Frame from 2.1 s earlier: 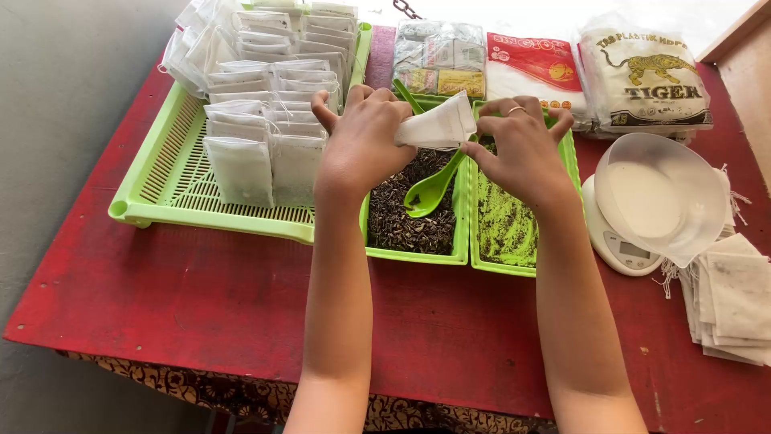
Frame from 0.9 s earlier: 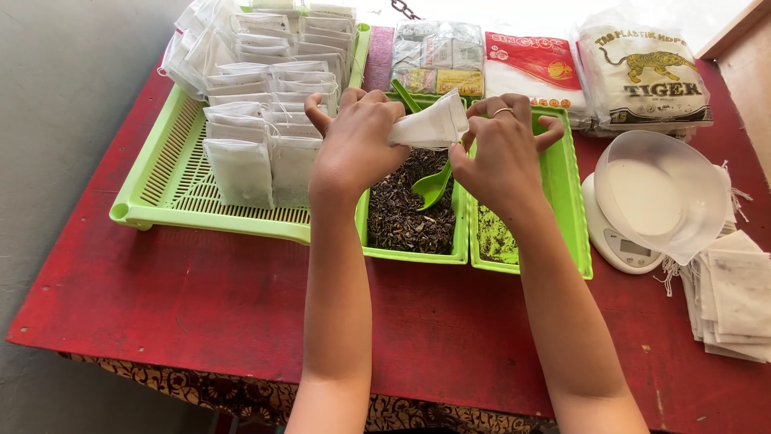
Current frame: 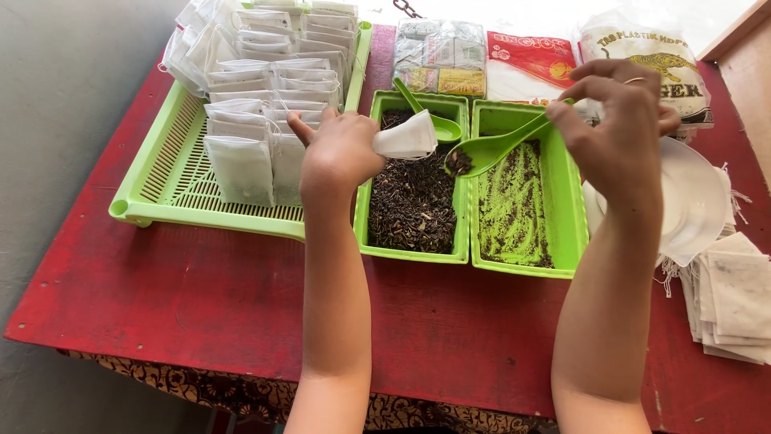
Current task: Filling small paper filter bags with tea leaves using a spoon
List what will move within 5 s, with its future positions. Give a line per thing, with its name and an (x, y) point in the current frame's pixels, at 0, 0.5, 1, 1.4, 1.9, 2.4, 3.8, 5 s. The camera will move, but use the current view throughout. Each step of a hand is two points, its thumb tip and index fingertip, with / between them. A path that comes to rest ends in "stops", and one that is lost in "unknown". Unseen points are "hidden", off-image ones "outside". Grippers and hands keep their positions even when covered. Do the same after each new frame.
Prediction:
green plastic spoon: (500, 145) (502, 111) (519, 73) (464, 165) (442, 185) stops
white paper filter bag: (406, 139) (430, 142) (421, 128) (406, 116) (433, 102) (468, 110) (486, 76) (488, 101)
left hand: (368, 156)/(384, 153) (403, 168)/(402, 172) (405, 148)/(399, 163) (400, 148)/(392, 148) (431, 129)/(416, 121) (465, 160)/(431, 74) (468, 134)/(459, 129) (478, 149)/(468, 140)
right hand: (551, 112)/(558, 110) (565, 88)/(576, 91) (596, 59)/(595, 76) (496, 132)/(502, 134) (445, 135)/(460, 121) (492, 106)/(500, 103) (472, 132)/(476, 116) (495, 120)/(498, 95)

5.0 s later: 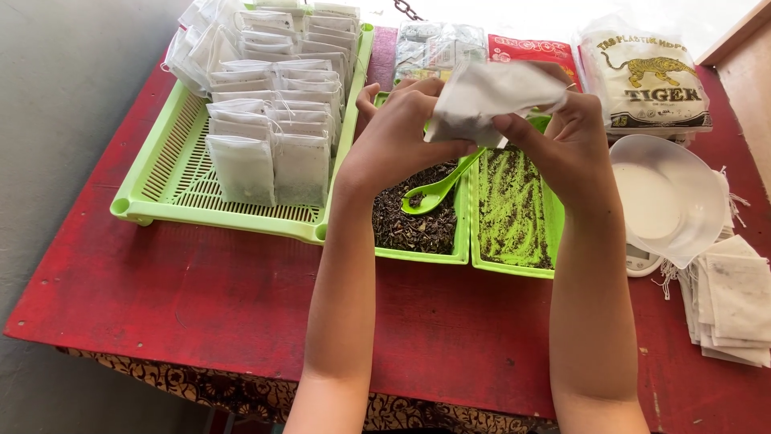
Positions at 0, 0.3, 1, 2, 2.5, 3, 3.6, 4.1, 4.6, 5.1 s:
white paper filter bag: (488, 102) (489, 108) (501, 115) (477, 116) (462, 108) (586, 99) (715, 165) (690, 161) (681, 162) (681, 162)
left hand: (477, 149)/(468, 141) (481, 164)/(468, 149) (481, 134)/(479, 138) (453, 130)/(437, 129) (438, 120)/(427, 124) (546, 104)/(544, 103) (653, 156)/(665, 171) (639, 162)/(642, 148) (639, 153)/(637, 146) (638, 164)/(631, 135)
right hand: (494, 121)/(497, 96) (476, 128)/(483, 101) (491, 124)/(488, 114) (479, 134)/(485, 114) (479, 120)/(491, 114) (605, 116)/(627, 106) (726, 183)/(737, 187) (718, 188)/(722, 178) (757, 201)/(751, 194) (734, 188)/(733, 179)

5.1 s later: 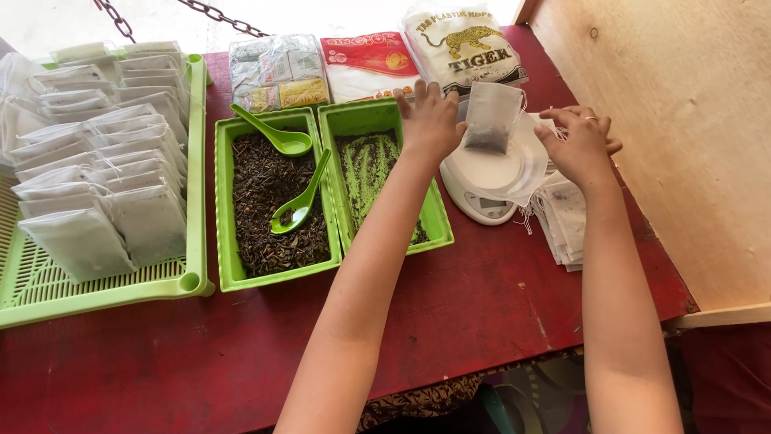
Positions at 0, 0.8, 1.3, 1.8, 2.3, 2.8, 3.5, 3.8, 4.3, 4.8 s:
white paper filter bag: (493, 117) (500, 112) (455, 84) (144, 165) (107, 255) (124, 256) (130, 246) stops
left hand: (465, 127)/(453, 102) (484, 101)/(481, 102) (423, 77)/(421, 78) (100, 161)/(85, 166) (66, 259)/(67, 261) (62, 250)/(69, 246) (116, 198)/(117, 193) (271, 125)/(268, 122) (515, 99)/(511, 98) (546, 126)/(541, 123)
right hand: (536, 127)/(537, 119) (521, 107)/(527, 102) (491, 77)/(495, 72) (188, 151)/(192, 144) (137, 241)/(148, 237) (150, 232)/(158, 227) (194, 186)/(199, 181) (316, 126)/(320, 123) (556, 100)/(552, 103) (548, 143)/(554, 139)

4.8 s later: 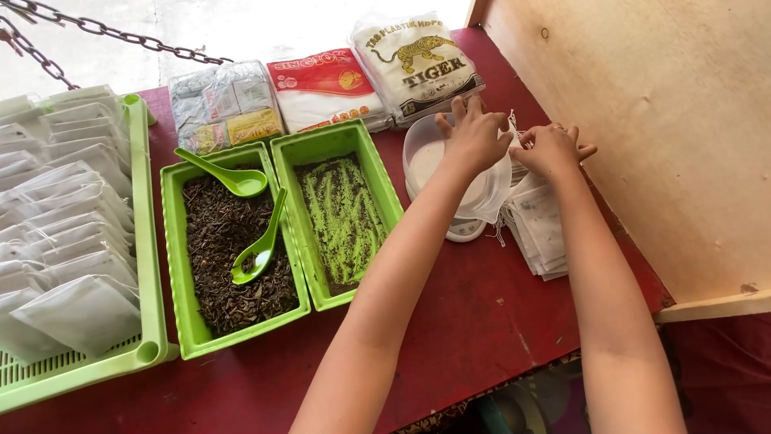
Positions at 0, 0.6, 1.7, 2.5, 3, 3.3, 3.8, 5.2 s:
white paper filter bag: (512, 151) (508, 110) (235, 156) (247, 188) (246, 210) (240, 227) (238, 229) (231, 230)
left hand: (510, 135)/(505, 132) (508, 138)/(493, 122) (213, 155)/(209, 148) (225, 188)/(221, 180) (232, 212)/(220, 215) (246, 229)/(226, 207) (230, 216)/(223, 209) (224, 209)/(218, 207)
right hand: (514, 149)/(520, 144) (546, 114)/(547, 114) (264, 152)/(261, 109) (253, 171)/(256, 161) (249, 199)/(248, 192) (237, 206)/(241, 197) (245, 211)/(235, 192) (230, 211)/(223, 199)

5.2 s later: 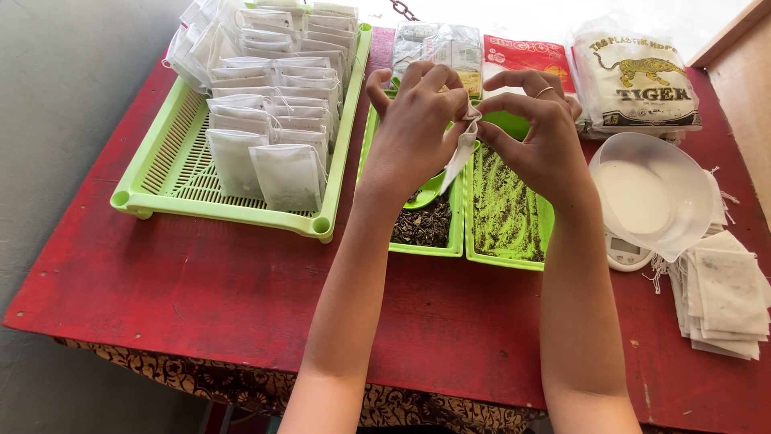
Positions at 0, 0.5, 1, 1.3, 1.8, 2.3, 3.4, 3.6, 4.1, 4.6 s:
green plastic spoon: (432, 186) (432, 186) (432, 186) (432, 186) (432, 186) (432, 186) (432, 186) (432, 186) (434, 179) (427, 170)
white paper filter bag: (461, 147) (460, 135) (461, 140) (461, 136) (461, 146) (459, 137) (459, 143) (449, 142) (429, 140) (426, 134)
left hand: (462, 127)/(462, 123) (447, 115)/(442, 119) (455, 122)/(452, 122) (485, 153)/(469, 110) (468, 132)/(455, 122) (474, 163)/(468, 137) (481, 182)/(467, 92) (453, 167)/(460, 149) (429, 179)/(423, 135) (426, 155)/(421, 126)
right hand: (474, 129)/(475, 117) (493, 118)/(498, 112) (480, 124)/(489, 117) (485, 125)/(488, 119) (484, 126)/(486, 116) (485, 118)/(488, 108) (488, 118)/(492, 111) (475, 130)/(472, 103) (459, 140)/(472, 140) (436, 153)/(449, 147)

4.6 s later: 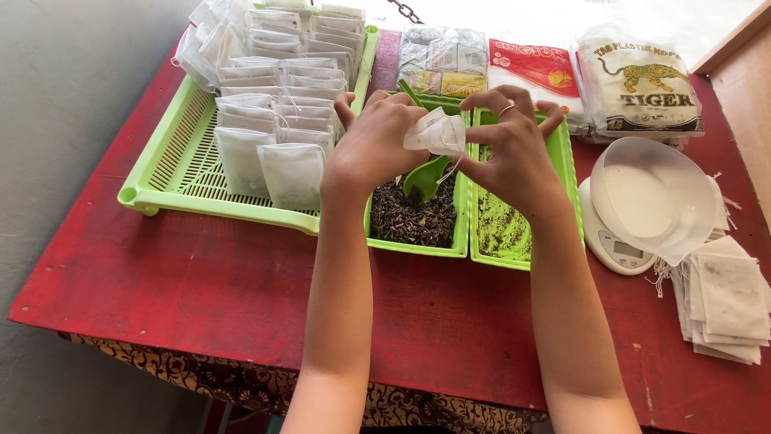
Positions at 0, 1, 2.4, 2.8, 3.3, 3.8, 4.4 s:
green plastic spoon: (434, 171) (445, 178) (501, 125) (490, 105) (491, 75) (469, 146) (451, 184)
white paper filter bag: (434, 135) (430, 133) (429, 153) (433, 136) (419, 113) (406, 103) (451, 106)
left hand: (433, 155)/(429, 128) (419, 150)/(421, 130) (407, 168)/(410, 169) (438, 158)/(418, 159) (434, 127)/(423, 133) (414, 118)/(399, 116) (465, 126)/(439, 118)
right hand: (444, 154)/(457, 148) (467, 163)/(469, 164) (548, 100)/(544, 104) (530, 91)/(527, 95) (545, 93)/(541, 85) (495, 126)/(502, 126) (465, 141)/(475, 119)

